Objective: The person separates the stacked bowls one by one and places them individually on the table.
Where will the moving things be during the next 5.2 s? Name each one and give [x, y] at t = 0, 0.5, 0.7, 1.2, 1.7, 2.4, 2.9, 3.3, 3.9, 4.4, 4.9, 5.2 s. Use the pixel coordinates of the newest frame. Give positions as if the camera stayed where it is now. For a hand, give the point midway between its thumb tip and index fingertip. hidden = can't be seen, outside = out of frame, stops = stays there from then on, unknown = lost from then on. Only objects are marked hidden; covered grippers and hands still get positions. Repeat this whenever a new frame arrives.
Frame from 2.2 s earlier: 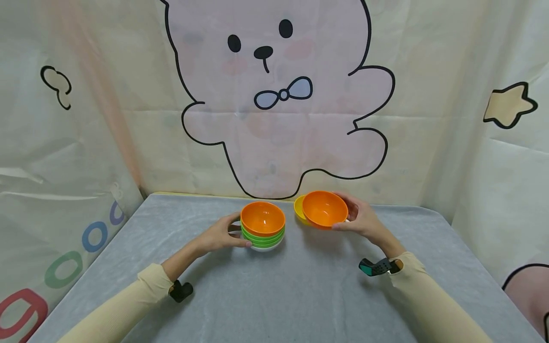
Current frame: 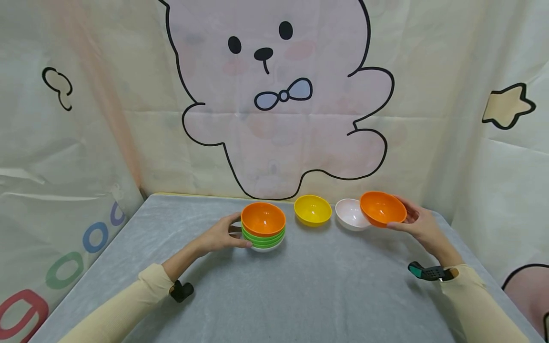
orange plastic bowl: [383, 209] [396, 208] [399, 209] [399, 213] [398, 216] stops
right hand: [395, 210] [411, 208] [412, 209] [410, 214] [407, 219] [415, 218] [424, 211] [420, 208] [397, 208] [372, 206] [348, 205] [334, 207]

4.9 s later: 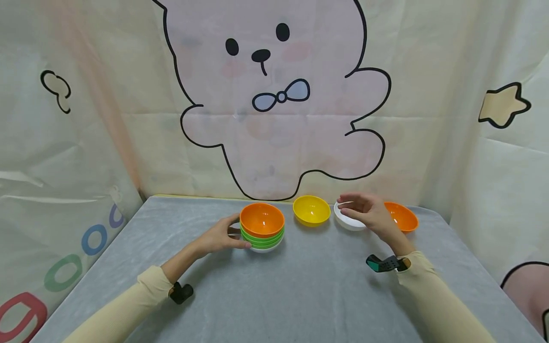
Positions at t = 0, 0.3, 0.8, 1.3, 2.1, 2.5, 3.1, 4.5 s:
orange plastic bowl: [262, 220] [262, 220] [262, 220] [262, 220] [262, 220] [262, 220] [262, 221] [284, 205]
right hand: [346, 205] [332, 207] [311, 211] [296, 215] [282, 218] [276, 218] [269, 220] [290, 204]

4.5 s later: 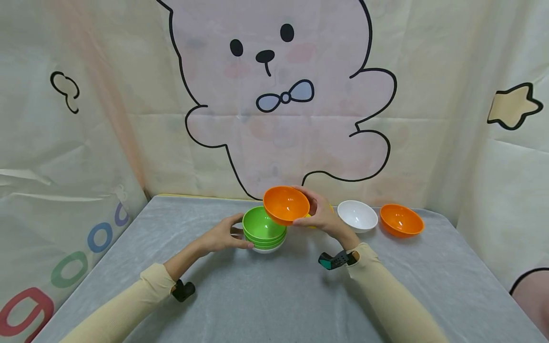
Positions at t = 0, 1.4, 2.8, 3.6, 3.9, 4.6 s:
orange plastic bowl: [287, 206] [320, 215] [361, 225] [396, 221] [407, 220] [439, 217]
right hand: [293, 205] [328, 215] [370, 226] [406, 224] [419, 222] [451, 219]

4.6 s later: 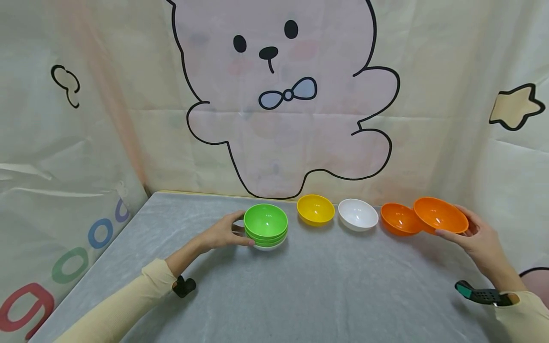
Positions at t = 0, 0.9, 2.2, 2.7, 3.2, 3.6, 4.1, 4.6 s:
orange plastic bowl: [440, 216] [451, 220] [448, 227] stops
right hand: [451, 218] [461, 223] [459, 230] unknown

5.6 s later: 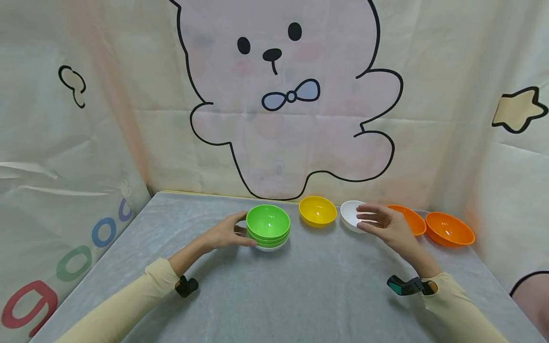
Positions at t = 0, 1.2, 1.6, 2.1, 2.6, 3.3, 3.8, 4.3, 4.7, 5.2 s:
green plastic bowl: [269, 222] [269, 222] [269, 222] [269, 222] [268, 222] [270, 219] [277, 210] [297, 206] [309, 209] [318, 214]
right hand: [364, 218] [304, 215] [293, 217] [279, 220] [275, 221] [276, 218] [283, 210] [303, 207] [315, 209] [325, 214]

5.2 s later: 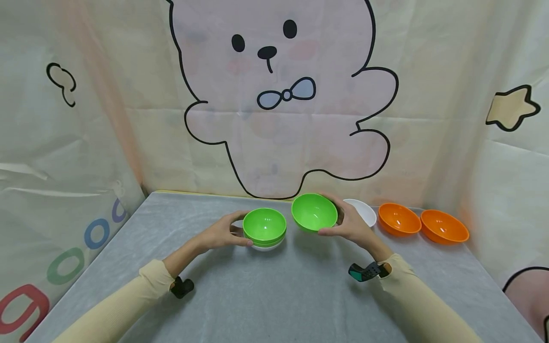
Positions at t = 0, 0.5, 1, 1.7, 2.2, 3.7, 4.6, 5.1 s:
green plastic bowl: [314, 213] [330, 218] [348, 224] [379, 235] [406, 246] [466, 267] stops
right hand: [321, 213] [337, 218] [356, 224] [389, 236] [418, 247] [478, 265] [494, 256] [475, 244]

